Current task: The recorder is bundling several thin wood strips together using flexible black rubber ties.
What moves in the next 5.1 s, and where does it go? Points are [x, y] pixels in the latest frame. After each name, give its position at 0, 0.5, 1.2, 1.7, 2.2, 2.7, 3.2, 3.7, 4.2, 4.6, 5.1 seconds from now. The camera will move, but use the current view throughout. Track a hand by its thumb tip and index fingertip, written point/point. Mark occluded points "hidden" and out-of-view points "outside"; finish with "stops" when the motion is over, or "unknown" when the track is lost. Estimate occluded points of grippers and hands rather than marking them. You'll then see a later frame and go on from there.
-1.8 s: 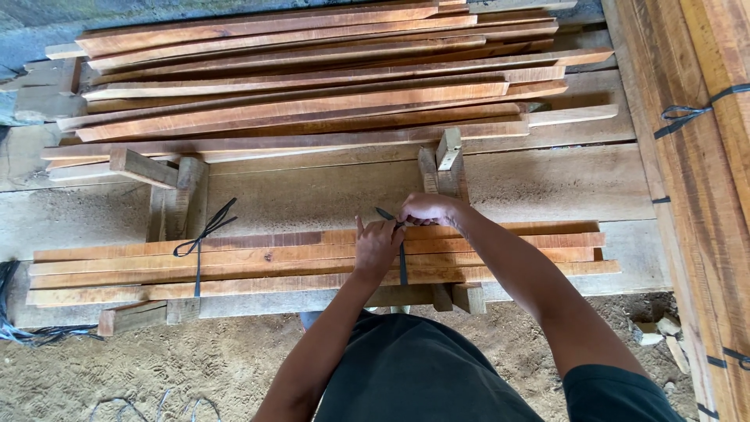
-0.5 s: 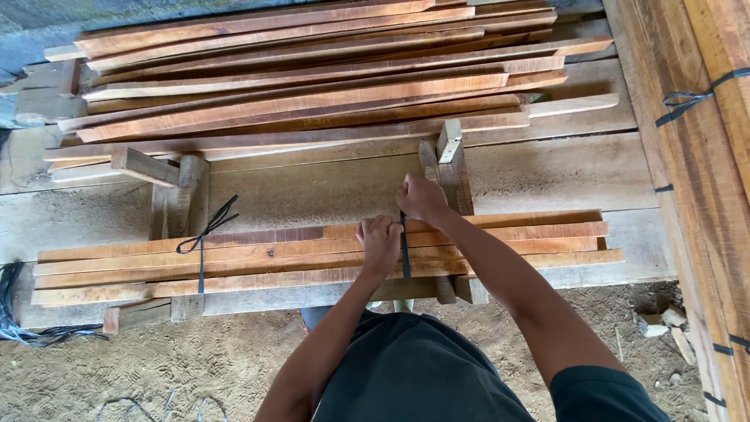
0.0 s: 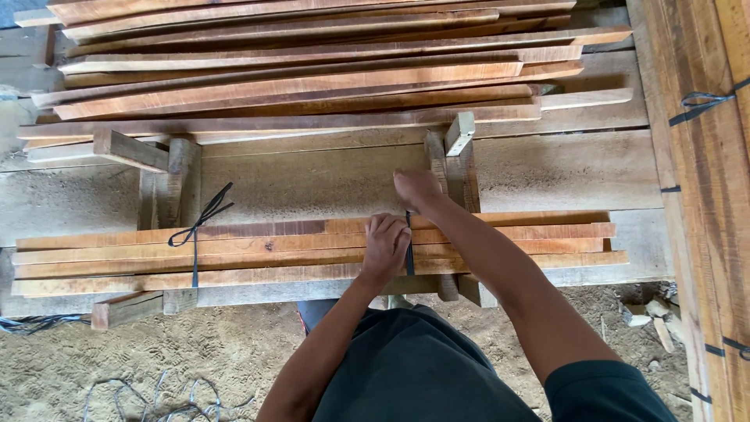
tied bundle of wood strips: [316, 254] [309, 254] [331, 243] [336, 246] [326, 248] [316, 254] [322, 246] [325, 245] [324, 209] [323, 206] [315, 203]
black rubber tie: [409, 230] [409, 232] [415, 237] [419, 260] [424, 234] [429, 207] stops
left hand: [407, 226]/[409, 238] [408, 225]/[407, 242] [349, 218]/[347, 212] [296, 219]/[289, 217] [302, 224]/[292, 219] [274, 276]/[268, 240] [237, 263]/[261, 250] [230, 267]/[259, 246] [223, 225]/[242, 196] [244, 222]/[230, 190] [286, 219]/[267, 187]
right hand: [402, 187]/[405, 182] [399, 189]/[401, 195] [410, 178]/[422, 179] [392, 205]/[410, 218] [405, 215]/[412, 197] [398, 250]/[413, 220] [424, 268]/[415, 232] [430, 264]/[419, 228] [432, 223]/[425, 190] [416, 219]/[426, 179] [354, 224]/[367, 178]

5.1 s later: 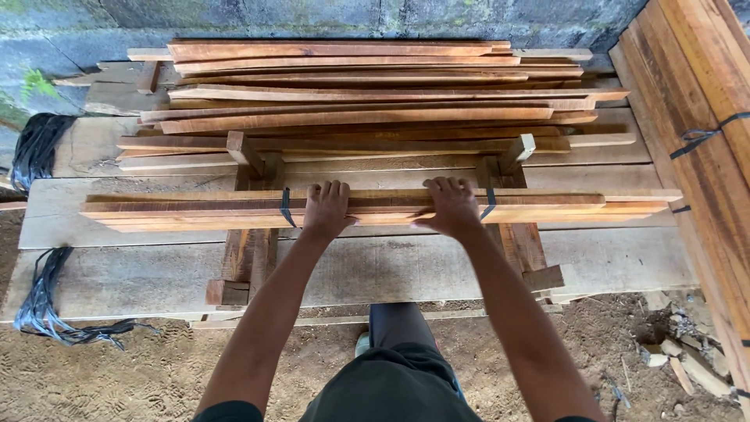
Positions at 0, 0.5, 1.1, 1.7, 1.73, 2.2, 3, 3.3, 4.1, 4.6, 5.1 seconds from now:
tied bundle of wood strips: [382, 206] [390, 205] [389, 207] [390, 208] [390, 209] [390, 208] [382, 208] [389, 208] [399, 208] [388, 210] [380, 216]
left hand: [349, 224]/[340, 192] [352, 222]/[339, 190] [351, 220]/[341, 193] [372, 221]/[364, 195] [373, 221]/[363, 195] [373, 221]/[366, 192] [418, 223]/[414, 191] [425, 220]/[419, 194] [402, 218]/[401, 188] [306, 224]/[301, 200] [298, 228]/[305, 206]
right hand: [418, 223]/[431, 183] [416, 218]/[433, 188] [414, 216]/[435, 193] [413, 218]/[435, 195] [413, 218]/[435, 195] [413, 215]/[435, 196] [542, 219]/[551, 192] [547, 213]/[557, 194] [488, 220]/[503, 193] [417, 221]/[425, 198] [418, 225]/[420, 203]

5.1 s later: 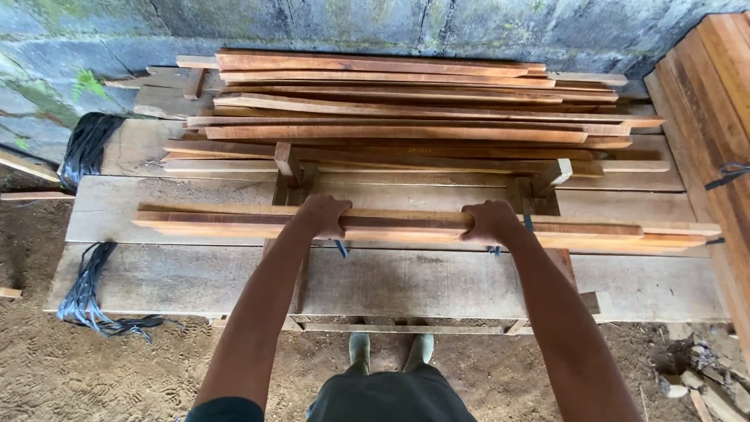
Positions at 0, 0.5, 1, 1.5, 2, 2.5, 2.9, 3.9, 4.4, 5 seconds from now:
tied bundle of wood strips: [422, 227] [419, 247] [421, 235] [420, 239] [420, 241] [417, 240] [417, 240] [421, 208] [425, 201] [427, 199]
left hand: [341, 234]/[347, 211] [341, 255]/[343, 222] [362, 227]/[344, 199] [394, 240]/[390, 211] [370, 244]/[352, 211] [339, 265]/[358, 222] [339, 265]/[359, 220] [337, 212]/[341, 192] [381, 211]/[376, 189] [396, 211]/[379, 189]
right hand: [460, 239]/[461, 216] [461, 259]/[465, 236] [441, 220]/[457, 201] [410, 241]/[416, 213] [470, 252]/[495, 219] [488, 269]/[487, 222] [490, 268]/[485, 222] [501, 216]/[498, 192] [446, 212]/[457, 192] [426, 210]/[443, 194]

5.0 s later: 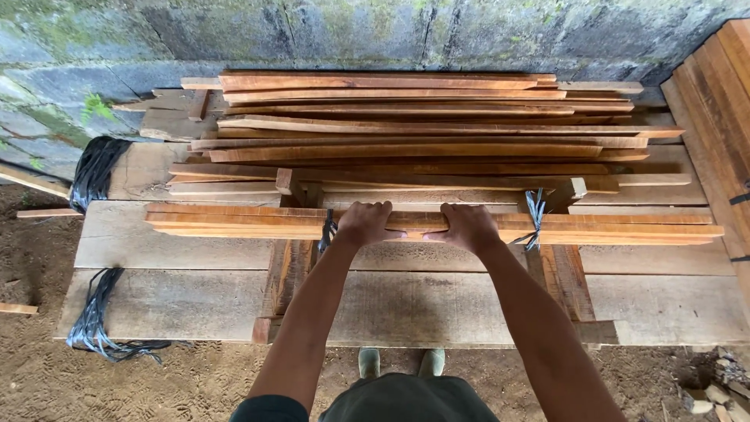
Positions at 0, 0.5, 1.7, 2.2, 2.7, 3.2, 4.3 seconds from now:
tied bundle of wood strips: [431, 225] [425, 229] [418, 235] [391, 236] [372, 237] [365, 239] [377, 239]
left hand: [399, 237]/[381, 215] [401, 241]/[383, 217] [325, 233]/[329, 214] [206, 242]/[189, 213] [210, 240]/[190, 211] [107, 207]/[147, 199] [157, 215]/[177, 214]
right hand: [429, 237]/[447, 220] [430, 241]/[450, 222] [386, 246]/[404, 224] [285, 243]/[311, 220] [288, 238]/[313, 221] [276, 243]/[271, 209] [190, 244]/[207, 216]

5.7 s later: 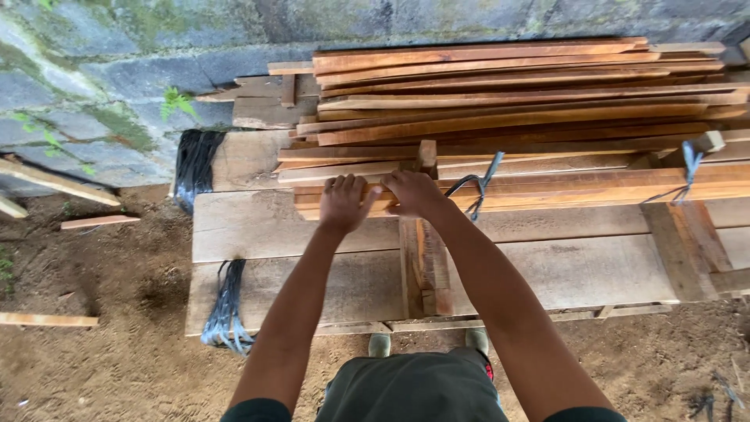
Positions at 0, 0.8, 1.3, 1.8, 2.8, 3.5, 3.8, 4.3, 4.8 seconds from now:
tied bundle of wood strips: [562, 190] [599, 185] [569, 183] [570, 181] [571, 186] [587, 218] [576, 205] [576, 199] [566, 196]
left hand: [377, 192]/[361, 188] [518, 198]/[510, 159] [526, 202]/[525, 176] [534, 196]/[533, 175] [534, 199]/[528, 179] [555, 228]/[539, 201] [544, 219]/[537, 182] [529, 232]/[536, 185] [513, 230]/[527, 183]
right hand: [389, 212]/[392, 188] [564, 201]/[558, 173] [623, 191]/[624, 169] [627, 188]/[629, 171] [626, 197]/[626, 179] [645, 225]/[640, 197] [620, 209]/[624, 174] [619, 203]/[624, 176] [614, 201]/[616, 174]

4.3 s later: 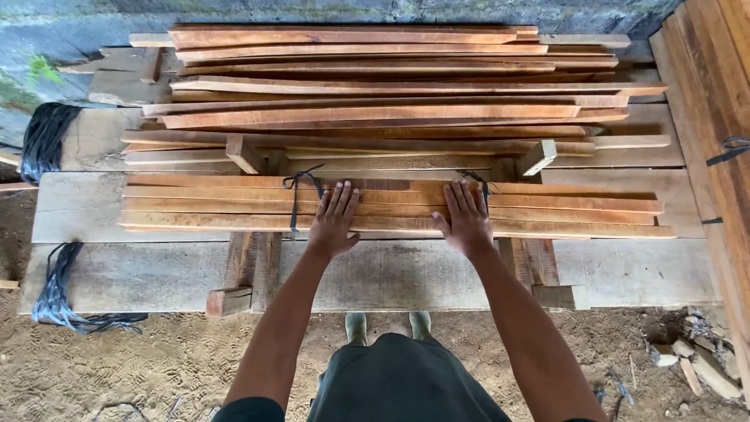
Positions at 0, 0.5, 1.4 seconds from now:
left hand: [356, 236]/[357, 188] [345, 233]/[354, 186] [341, 228]/[340, 238]
right hand: [433, 213]/[445, 184] [436, 209]/[443, 181] [417, 156]/[426, 163]

